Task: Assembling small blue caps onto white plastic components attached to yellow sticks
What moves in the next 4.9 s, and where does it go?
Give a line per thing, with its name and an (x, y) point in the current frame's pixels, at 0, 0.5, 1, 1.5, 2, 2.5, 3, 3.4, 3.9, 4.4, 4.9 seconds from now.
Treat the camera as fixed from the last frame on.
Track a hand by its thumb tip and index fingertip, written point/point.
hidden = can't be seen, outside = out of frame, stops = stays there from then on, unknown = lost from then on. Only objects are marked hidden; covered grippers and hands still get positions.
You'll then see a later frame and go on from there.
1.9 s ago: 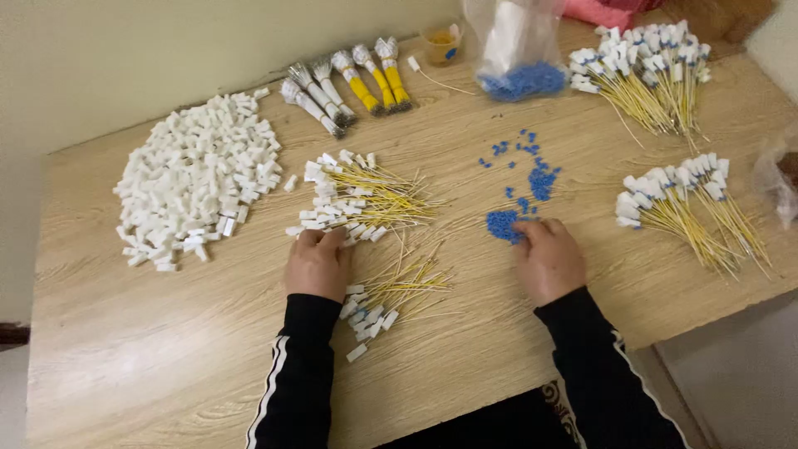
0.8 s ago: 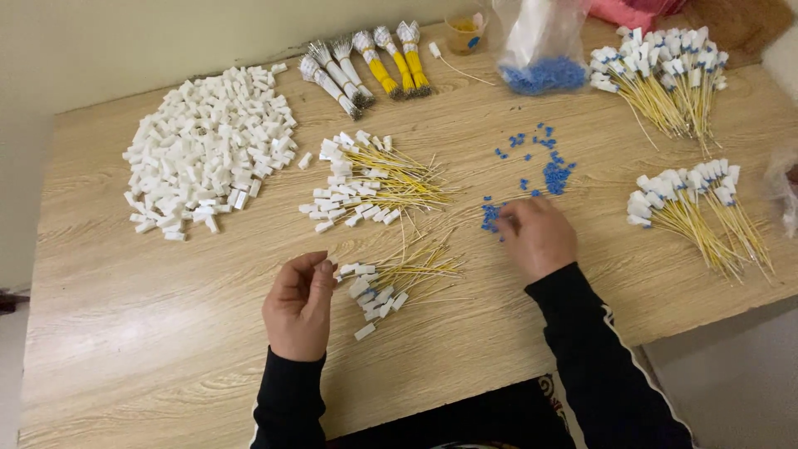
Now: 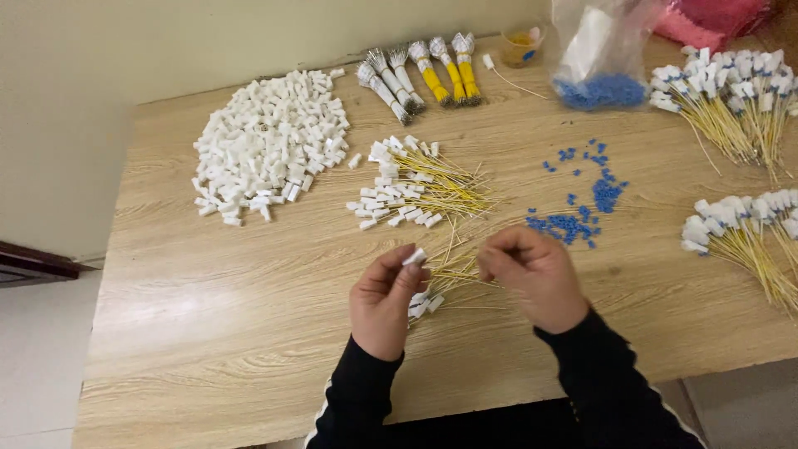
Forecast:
white connector with yellow and white wires: (414, 258) (439, 270) (442, 270) (444, 269) (440, 267) (437, 268) (433, 267) (430, 265) hidden hidden hidden
small blue cap: hidden hidden hidden (453, 260) (446, 260) (442, 263) (440, 263) (433, 265) hidden hidden hidden
white connector with yellow and white wires: hidden hidden hidden hidden hidden hidden hidden hidden hidden (414, 187) (380, 232)
left hand: (416, 268)/(413, 251) (443, 284)/(438, 264) (446, 286)/(438, 265) (449, 286)/(443, 264) (437, 279)/(436, 263) (431, 277)/(433, 264) (429, 273)/(432, 261) (426, 270)/(423, 257) (396, 205)/(395, 188) (417, 194)/(412, 183) (376, 236)/(383, 221)
right hand: (482, 255)/(486, 262) (453, 262)/(452, 259) (461, 260)/(455, 259) (461, 261)/(457, 261) (453, 267)/(446, 262) (451, 270)/(446, 265) (448, 270)/(443, 259) (448, 269)/(439, 256) (556, 251)/(559, 241) (541, 258)/(547, 246) (542, 254)/(541, 249)

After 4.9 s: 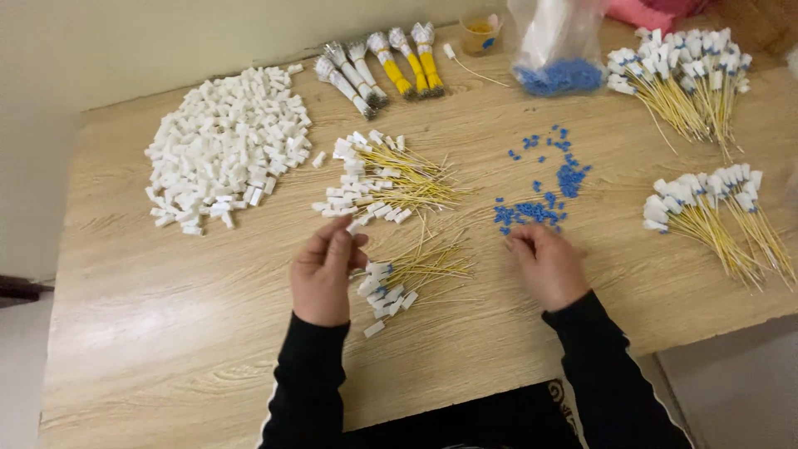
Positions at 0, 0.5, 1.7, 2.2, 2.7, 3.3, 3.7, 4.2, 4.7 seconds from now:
white connector with yellow and white wires: (348, 229) (382, 254) (412, 270) (410, 270) (378, 267) hidden hidden hidden hidden
small blue cap: hidden (439, 267) (419, 261) (414, 264) hidden hidden hidden hidden hidden
white connector with yellow and white wires: hidden hidden hidden hidden hidden hidden hidden (347, 169) (385, 259)
left hand: (343, 234)/(349, 218) (373, 264)/(378, 246) (412, 284)/(412, 266) (406, 280)/(407, 266) (371, 264)/(373, 254) (366, 203)/(362, 187) (362, 203)/(359, 188) (349, 179)/(340, 167) (379, 265)/(385, 248)
right hand: (513, 242)/(512, 236) (444, 263)/(430, 262) (424, 268)/(417, 257) (419, 276)/(411, 261) (478, 259)/(472, 232) (512, 247)/(513, 237) (495, 237)/(503, 224) (508, 226)/(506, 229) (429, 267)/(419, 247)

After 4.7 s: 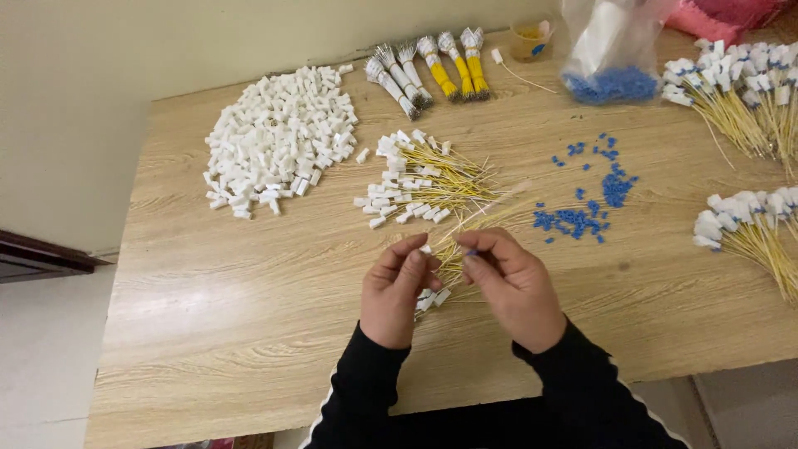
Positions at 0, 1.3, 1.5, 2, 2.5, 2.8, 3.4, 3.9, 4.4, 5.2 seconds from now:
white connector with yellow and white wires: (424, 251) (453, 270) (449, 272) (439, 271) hidden hidden hidden hidden hidden hidden
small blue cap: (471, 252) (460, 269) (455, 269) hidden hidden hidden hidden hidden hidden hidden
left hand: (417, 255)/(424, 240) (439, 271)/(454, 264) (435, 268)/(451, 264) (431, 269)/(447, 268) (425, 244)/(416, 245) (440, 226)/(434, 208) (438, 223)/(431, 215) (371, 190)/(368, 179) (413, 194)/(409, 186) (409, 177)/(405, 169)
right hand: (468, 260)/(459, 240) (471, 275)/(456, 259) (470, 278)/(455, 262) (459, 295)/(444, 268) (556, 251)/(557, 237) (540, 247)/(544, 241) (512, 249)/(516, 238) (513, 246)/(510, 237) (514, 251)/(513, 242) (520, 248)/(514, 241)

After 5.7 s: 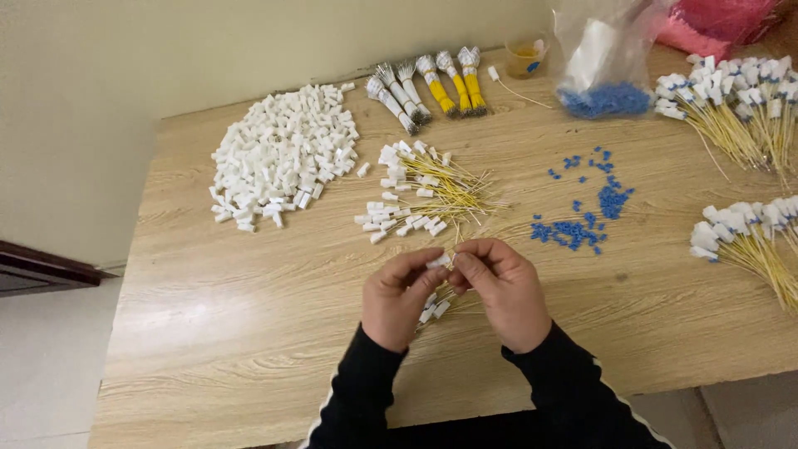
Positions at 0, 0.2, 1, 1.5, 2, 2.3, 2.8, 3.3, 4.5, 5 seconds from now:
white connector with yellow and white wires: (439, 262) (446, 263) (449, 267) (443, 263) (397, 268) hidden hidden hidden hidden hidden
small blue cap: hidden hidden hidden hidden hidden hidden (529, 223) hidden hidden (447, 263)
left hand: (447, 272)/(438, 250) (442, 276)/(445, 255) (441, 279)/(445, 261) (437, 273)/(440, 258) (401, 271)/(398, 261) (387, 214)/(385, 199) (398, 221)/(395, 205) (391, 213)/(387, 205) (439, 284)/(438, 270) (435, 281)/(434, 269)
right hand: (458, 257)/(455, 252) (464, 257)/(461, 253) (468, 270)/(457, 257) (458, 277)/(448, 255) (532, 213)/(539, 210) (534, 209)/(538, 214) (526, 235)/(533, 222) (520, 245)/(522, 239) (452, 264)/(450, 259) (451, 270)/(445, 262)

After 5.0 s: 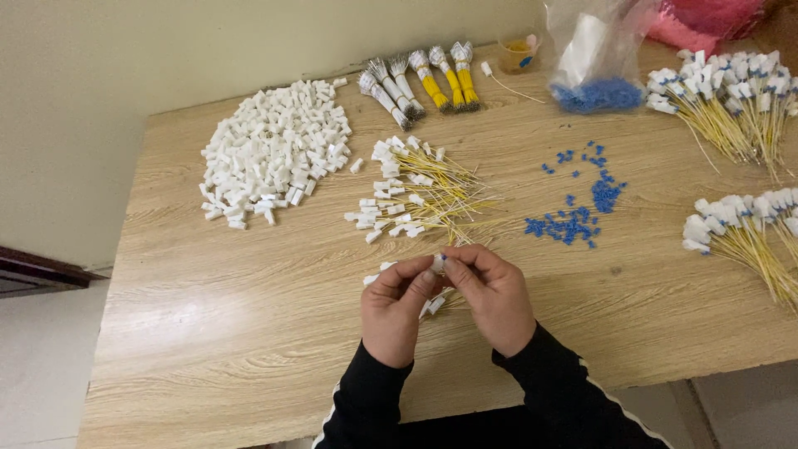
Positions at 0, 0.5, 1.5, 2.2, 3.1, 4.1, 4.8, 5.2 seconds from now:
white connector with yellow and white wires: hidden hidden hidden (387, 258) (437, 289) (384, 271) hidden hidden
small blue cap: hidden hidden hidden (576, 244) (445, 282) hidden hidden hidden
left hand: (432, 275)/(431, 263) (425, 271)/(425, 261) (369, 228)/(365, 214) (384, 268)/(384, 256) (444, 307)/(436, 288) (404, 266)/(399, 258) (407, 225)/(406, 214) (356, 250)/(362, 239)
right hand: (448, 264)/(442, 256) (442, 282)/(433, 255) (611, 271)/(616, 263) (578, 248)/(584, 249) (449, 286)/(448, 279) (515, 270)/(508, 246) (607, 245)/(608, 234) (616, 250)/(608, 237)

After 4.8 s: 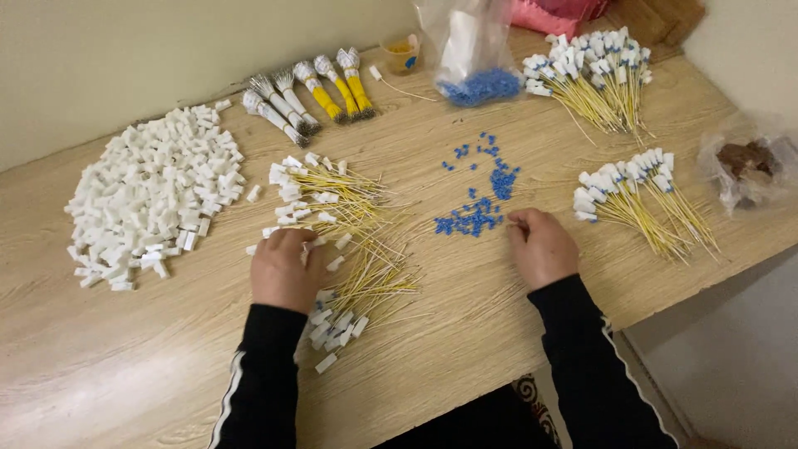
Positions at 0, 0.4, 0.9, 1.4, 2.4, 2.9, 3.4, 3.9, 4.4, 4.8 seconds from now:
white connector with yellow and white wires: hidden (266, 285) (298, 304) (339, 322) (337, 321) (333, 318) (331, 324) hidden hidden hidden
small blue cap: hidden (506, 238) (446, 264) (359, 304) (348, 306) (340, 308) (337, 315) hidden hidden hidden
white connector with yellow and white wires: (335, 263) (335, 263) (335, 263) (335, 263) (335, 263) (335, 263) (335, 263) (335, 263) (331, 261) (293, 276)
left hand: (318, 248)/(314, 237) (254, 294)/(260, 278) (293, 321)/(293, 296) (336, 336)/(340, 310) (335, 335)/(338, 313) (333, 331)/(334, 307) (328, 330)/(332, 313) (341, 272)/(331, 257) (338, 268)/(329, 258) (299, 285)/(290, 275)
right hand: (514, 229)/(514, 218) (523, 232)/(514, 220) (501, 234)/(503, 233) (358, 318)/(357, 301) (350, 317)/(349, 304) (348, 324)/(336, 311) (362, 323)/(347, 303) (506, 245)/(508, 226) (481, 244)/(483, 234) (470, 245)/(467, 230)

